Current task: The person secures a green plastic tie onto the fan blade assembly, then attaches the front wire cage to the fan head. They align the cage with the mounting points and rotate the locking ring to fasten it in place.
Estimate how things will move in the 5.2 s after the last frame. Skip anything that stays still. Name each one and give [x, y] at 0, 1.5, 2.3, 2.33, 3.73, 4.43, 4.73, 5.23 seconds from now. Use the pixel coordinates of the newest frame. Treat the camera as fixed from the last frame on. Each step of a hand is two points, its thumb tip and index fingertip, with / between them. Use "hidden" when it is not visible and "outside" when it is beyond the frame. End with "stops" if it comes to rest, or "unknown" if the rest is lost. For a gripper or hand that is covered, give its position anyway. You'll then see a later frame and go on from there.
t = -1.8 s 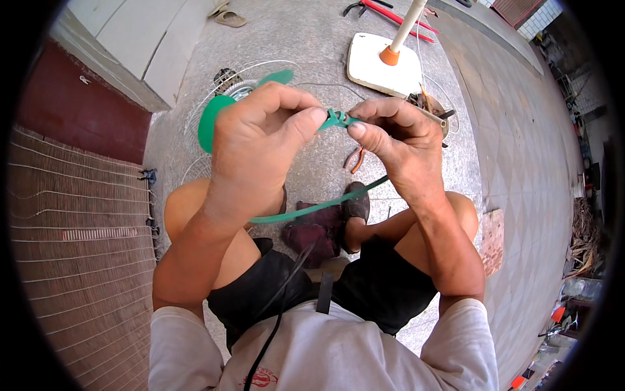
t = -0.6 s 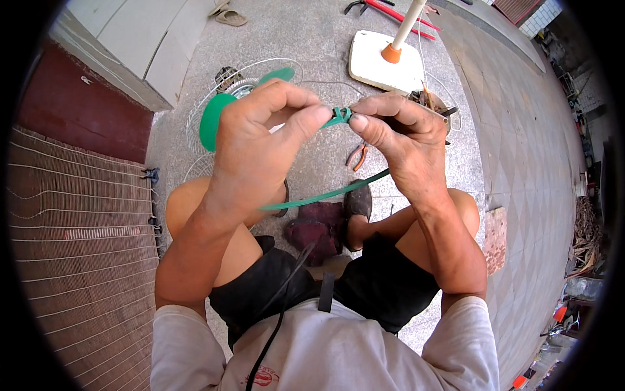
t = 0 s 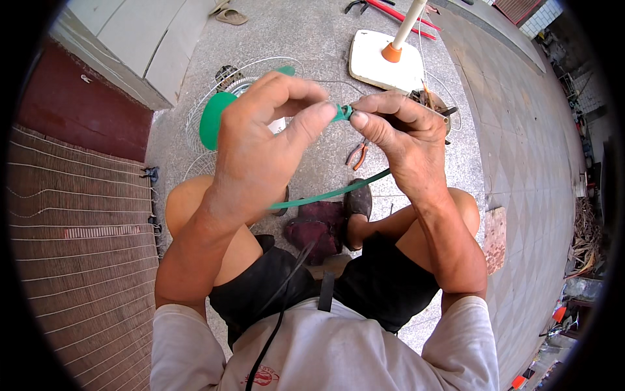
green plastic fan guard ring: [341, 113] [344, 113] [342, 114] [342, 114] [338, 109] [340, 113] [334, 125] [321, 99]
left hand: [320, 114]/[321, 104] [324, 111]/[327, 107] [319, 116]/[322, 107] [318, 116]/[322, 107] [318, 126]/[323, 101] [319, 122]/[323, 102] [318, 137]/[325, 113] [279, 117]/[283, 94]
right hand: [354, 122]/[355, 113] [358, 122]/[359, 111] [356, 120]/[358, 111] [356, 121]/[357, 111] [359, 119]/[361, 109] [352, 130]/[354, 112] [361, 139]/[359, 114] [355, 113]/[348, 92]

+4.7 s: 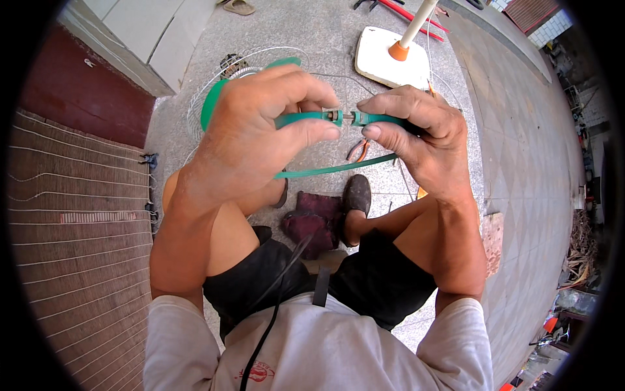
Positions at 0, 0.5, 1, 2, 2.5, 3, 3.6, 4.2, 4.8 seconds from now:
green plastic fan guard ring: [338, 117] [325, 90] [279, 71] [222, 104] [215, 91] [222, 90] [232, 85] [253, 75] [244, 78]
left hand: [321, 128]/[329, 104] [282, 106]/[287, 83] [217, 169]/[215, 162] [217, 157]/[200, 147] [197, 143]/[188, 135] [200, 141]/[192, 135] [200, 143]/[193, 135] [193, 148]/[187, 139] [187, 150]/[182, 142]
right hand: [364, 132]/[364, 108] [359, 106]/[353, 84] [350, 61]/[346, 47] [247, 87]/[241, 75] [251, 60]/[244, 51] [264, 58]/[252, 49] [268, 59]/[256, 47] [291, 61]/[283, 46] [309, 58]/[295, 43]

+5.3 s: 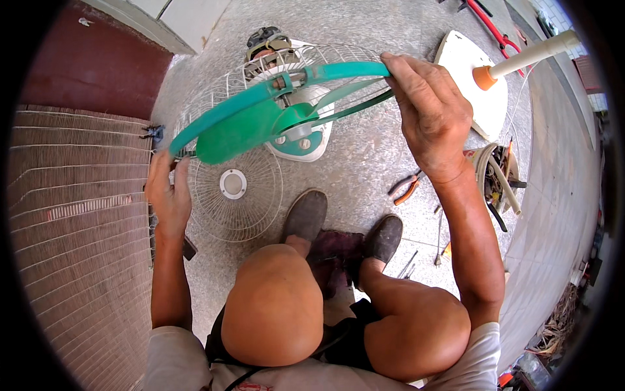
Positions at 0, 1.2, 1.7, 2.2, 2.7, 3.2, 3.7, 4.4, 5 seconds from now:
green plastic fan guard ring: [275, 86] [299, 127] [265, 137] [294, 124] [297, 120] [304, 118] stops
left hand: [184, 160]/[179, 148] [227, 147]/[227, 141] [242, 142]/[239, 136] [251, 142]/[247, 135] [256, 140]/[251, 135] [266, 139]/[265, 130] stops
right hand: [397, 82]/[389, 57] [382, 94]/[382, 88] [359, 99]/[358, 102] [346, 105]/[345, 105] [342, 103]/[340, 101] [341, 103]/[338, 101] [338, 103]/[335, 101] [337, 105]/[332, 103] [343, 105]/[343, 102]

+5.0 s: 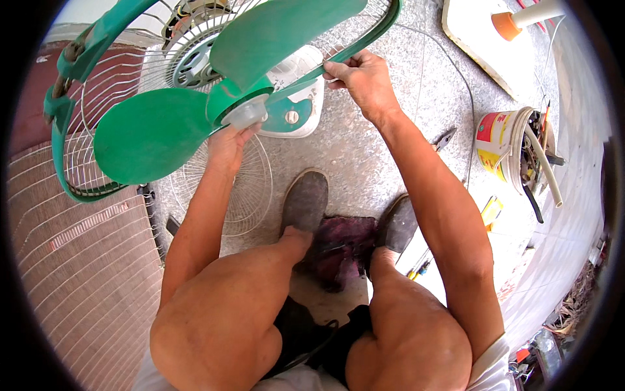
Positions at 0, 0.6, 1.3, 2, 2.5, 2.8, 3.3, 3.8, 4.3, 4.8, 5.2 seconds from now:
green plastic fan guard ring: [288, 89] [298, 83] [294, 88] [306, 79] [302, 78] [299, 80] [236, 114] [226, 117] [232, 110] [251, 129] [248, 129]
left hand: [244, 115]/[244, 106] [244, 117]/[243, 109] [242, 118]/[239, 106] [258, 110]/[262, 107] [266, 101]/[268, 94] [269, 102]/[270, 93] [267, 99]/[268, 89] [270, 93]/[270, 81] [269, 95]/[271, 84] [295, 106]/[298, 98] [287, 99]/[294, 94]
right hand: [327, 64]/[328, 60] [343, 51]/[338, 48] [345, 54]/[343, 54] [357, 48]/[350, 50] [342, 53]/[338, 50] [339, 58]/[333, 59] [330, 56]/[328, 65] [322, 65]/[317, 68] [318, 62]/[314, 63] [347, 61]/[342, 70] [336, 62]/[332, 67]

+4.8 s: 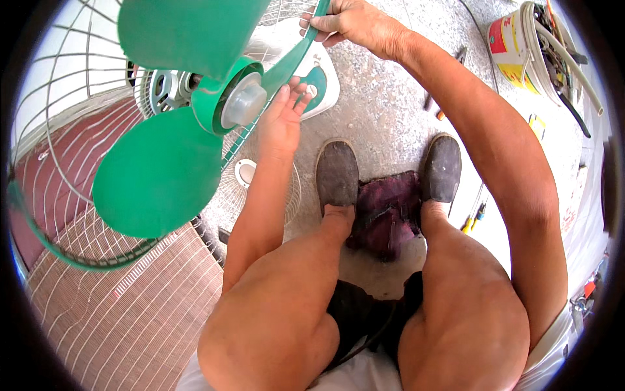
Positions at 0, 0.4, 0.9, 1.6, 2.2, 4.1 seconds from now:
green plastic fan guard ring: [249, 127] [248, 128] [248, 126] [246, 131] [245, 129] [265, 123]
left hand: [284, 87]/[286, 77] [275, 83]/[281, 76] [272, 82]/[278, 73] [254, 115]/[262, 107] [232, 138]/[234, 131] [238, 150]/[240, 142]
right hand: [309, 21]/[311, 32] [301, 27]/[302, 33] [291, 58]/[290, 59] [295, 51]/[288, 53] [298, 42]/[292, 46] outside

